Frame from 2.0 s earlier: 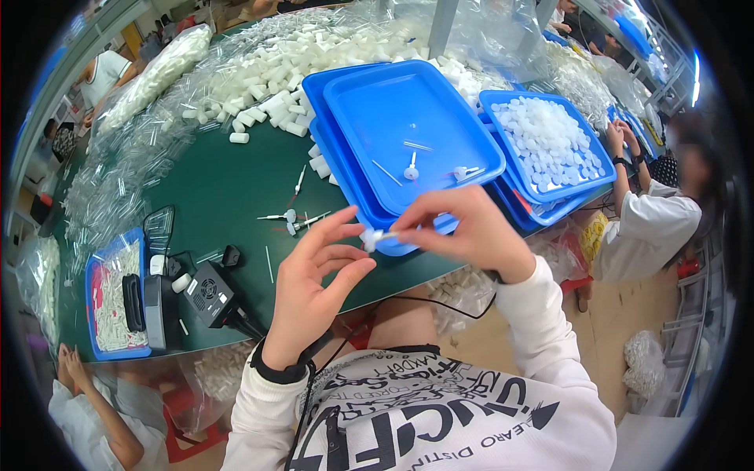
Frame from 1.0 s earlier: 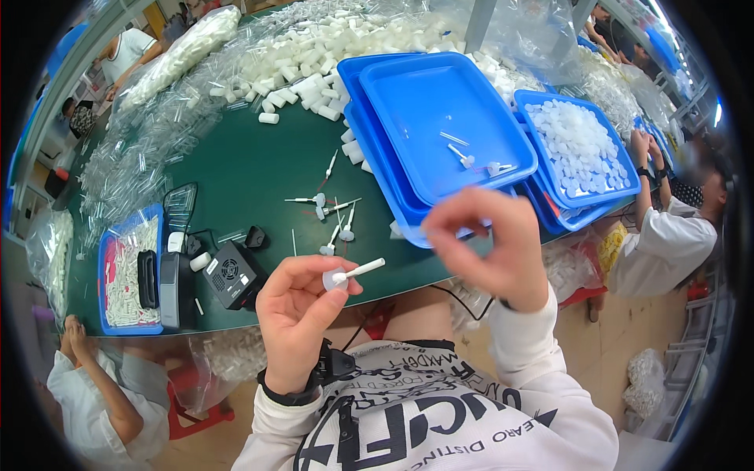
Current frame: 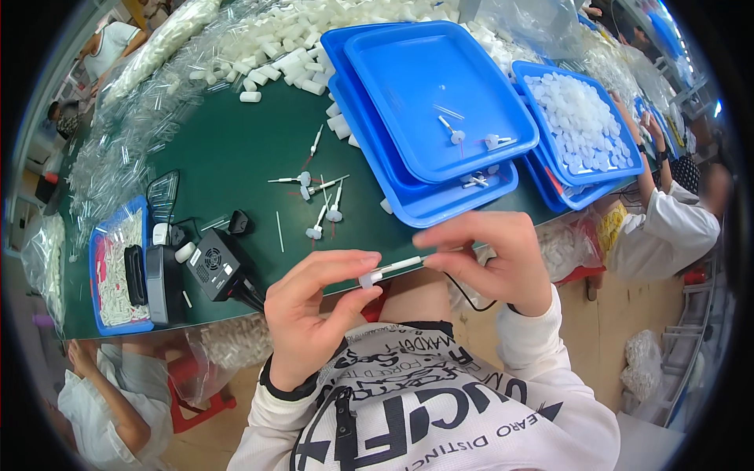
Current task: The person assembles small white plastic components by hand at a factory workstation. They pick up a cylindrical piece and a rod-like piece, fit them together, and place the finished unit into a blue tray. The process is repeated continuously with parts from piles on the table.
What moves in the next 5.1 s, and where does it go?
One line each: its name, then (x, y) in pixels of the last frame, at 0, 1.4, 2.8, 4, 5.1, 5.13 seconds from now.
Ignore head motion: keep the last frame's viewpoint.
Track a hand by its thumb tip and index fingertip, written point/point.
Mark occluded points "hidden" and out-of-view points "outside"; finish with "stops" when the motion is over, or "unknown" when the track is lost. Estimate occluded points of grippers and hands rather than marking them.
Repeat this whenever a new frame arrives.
white plastic cap with stem: (379, 274) (391, 283) (402, 313) (394, 315) (368, 291) (364, 288)
thin clear rod: (424, 258) (431, 288) hidden hidden (415, 285) (415, 282)
left hand: (374, 294)/(368, 262) (389, 287)/(395, 272) (392, 319)/(395, 306) (385, 323)/(389, 308) (368, 302)/(362, 279) (366, 298)/(359, 277)
right hand: (438, 262)/(429, 244) (429, 295)/(429, 285) (429, 318)/(432, 324) (418, 310)/(424, 335) (433, 284)/(432, 303) (436, 281)/(435, 300)

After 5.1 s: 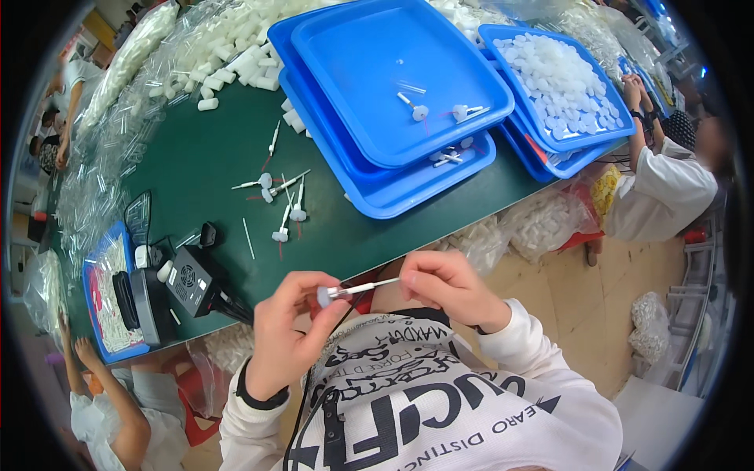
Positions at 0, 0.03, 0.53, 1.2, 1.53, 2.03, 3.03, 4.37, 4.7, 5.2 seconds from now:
white plastic cap with stem: (337, 293) (332, 290) (338, 285) (350, 321) (360, 355) (362, 354) (354, 327) (341, 313) (379, 318) (371, 311)
thin clear rod: (386, 281) (386, 278) (388, 283) hidden hidden hidden hidden hidden hidden (399, 301)
left hand: (340, 303)/(330, 281) (336, 300)/(326, 279) (339, 294)/(339, 264) (354, 326)/(349, 295) (364, 365)/(358, 348) (365, 360)/(360, 345) (356, 334)/(347, 314) (347, 313)/(347, 291) (358, 325)/(360, 311) (354, 328)/(354, 308)
right hand: (405, 279)/(408, 298) (407, 275)/(410, 295) (400, 287)/(408, 289) (397, 329)/(400, 337) (394, 355)/(398, 367) (388, 347)/(394, 367) (395, 321)/(392, 334) (397, 298)/(400, 290) (410, 319)/(414, 315) (414, 304)/(413, 305)

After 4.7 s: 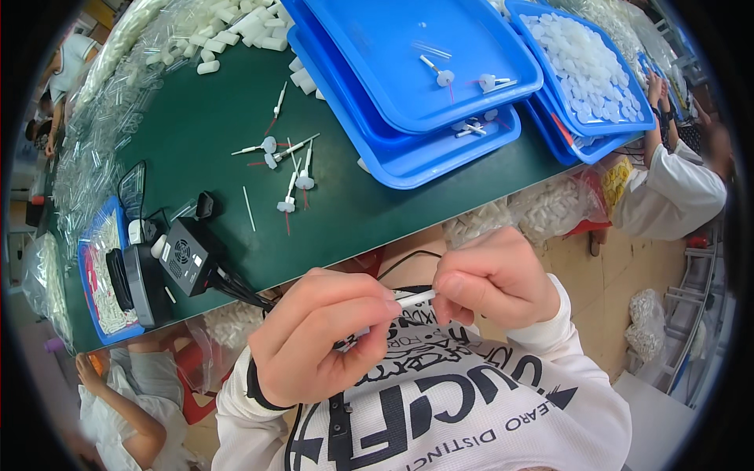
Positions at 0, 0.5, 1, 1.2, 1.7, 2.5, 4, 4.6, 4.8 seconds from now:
white plastic cap with stem: (402, 304) (393, 295) (387, 305) (337, 327) hidden hidden (228, 126) stops
white plastic cap with stem: (491, 82) (491, 82) (491, 82) (491, 82) (491, 82) (491, 82) (491, 82) (473, 73) (465, 69)
thin clear rod: hidden (431, 287) (419, 295) hidden hidden hidden (210, 134) stops
left hand: (375, 310)/(383, 296) (371, 313)/(376, 292) (376, 334)/(373, 309) (350, 379)/(366, 310) (301, 232)/(335, 313) (350, 281)/(350, 319) (215, 219)/(228, 222) (307, 239)/(301, 233) (321, 238)/(319, 205)
right hand: (435, 305)/(438, 300) (441, 288)/(439, 289) (429, 298)/(434, 299) (408, 317)/(417, 315) (391, 320)/(398, 316) (396, 320)/(398, 334) (305, 145)/(305, 129) (489, 65)/(493, 54) (448, 102)/(464, 75)

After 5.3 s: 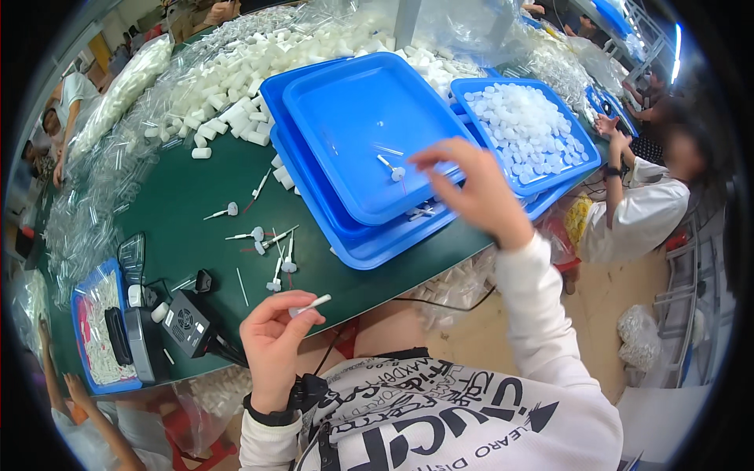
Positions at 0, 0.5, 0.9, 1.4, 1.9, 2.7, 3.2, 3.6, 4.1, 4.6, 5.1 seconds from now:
white plastic cap with stem: (303, 309) (295, 318) (301, 322) (293, 309) (291, 320) (302, 330) (340, 337) (323, 324) (329, 323) (331, 323) (324, 326)
thin clear rod: hidden hidden hidden (440, 173) (365, 296) (340, 320) (365, 312) (383, 306) (371, 309) (367, 313) (363, 316)
left hand: (310, 313)/(310, 296) (294, 326)/(293, 300) (298, 331)/(293, 302) (290, 317)/(282, 294) (294, 334)/(273, 312) (309, 345)/(288, 320) (334, 343)/(327, 317) (323, 335)/(314, 310) (325, 333)/(315, 310) (328, 334)/(319, 309) (323, 341)/(289, 314)
right hand: (430, 187)/(415, 172) (457, 184)/(445, 178) (456, 179)/(443, 176) (449, 174)/(442, 167) (365, 300)/(348, 291) (357, 311)/(340, 300) (367, 326)/(352, 281) (389, 308)/(378, 294) (374, 316)/(377, 327) (372, 310)/(374, 322) (372, 314)/(368, 316)

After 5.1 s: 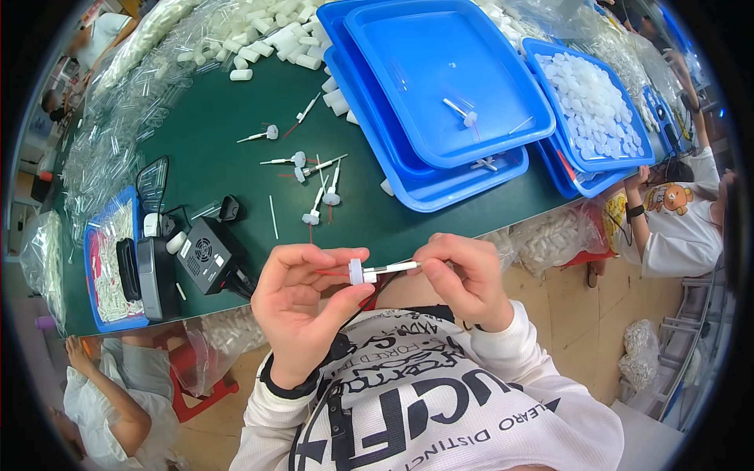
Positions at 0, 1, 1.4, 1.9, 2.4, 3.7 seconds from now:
white plastic cap with stem: (368, 272) (352, 250) (292, 138) (298, 133) stops
white plastic cap with stem: (467, 115) (467, 115) (467, 115) (467, 115) (467, 115) (439, 107)
thin clear rod: (415, 265) (404, 241) (318, 131) (325, 126) stops
left hand: (364, 289)/(328, 253) (346, 262)/(332, 232) (294, 146)/(278, 127) (296, 199)/(281, 176) (407, 176)/(410, 148) (439, 118)/(437, 100)
right hand: (422, 264)/(416, 266) (437, 246)/(426, 232) (470, 222)/(461, 218) (531, 125)/(518, 120) (516, 134)/(514, 129) (524, 125)/(522, 119)

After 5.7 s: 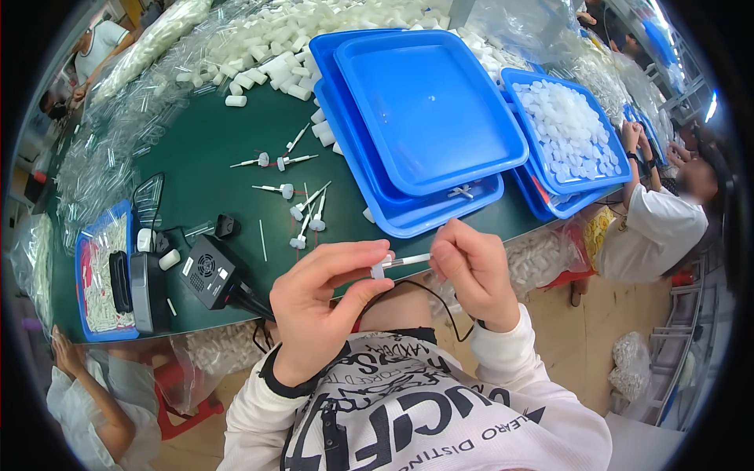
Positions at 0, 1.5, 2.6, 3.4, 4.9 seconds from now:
white plastic cap with stem: (388, 266) (377, 268) (284, 209) stops
white plastic cap with stem: hidden hidden (462, 182) (384, 256) (308, 248)
thin clear rod: (424, 258) (415, 261) (298, 190) stops
blue plastic tray: (429, 110) (429, 110) (424, 94) stops
left hand: (380, 281)/(378, 249) (374, 286)/(363, 254) (277, 229)/(269, 211) (385, 266)/(388, 241) (314, 262)/(299, 242)
right hand: (432, 248)/(429, 251) (425, 253)/(424, 274) (468, 180)/(467, 171) (410, 265)/(417, 255) (507, 173)/(509, 173)

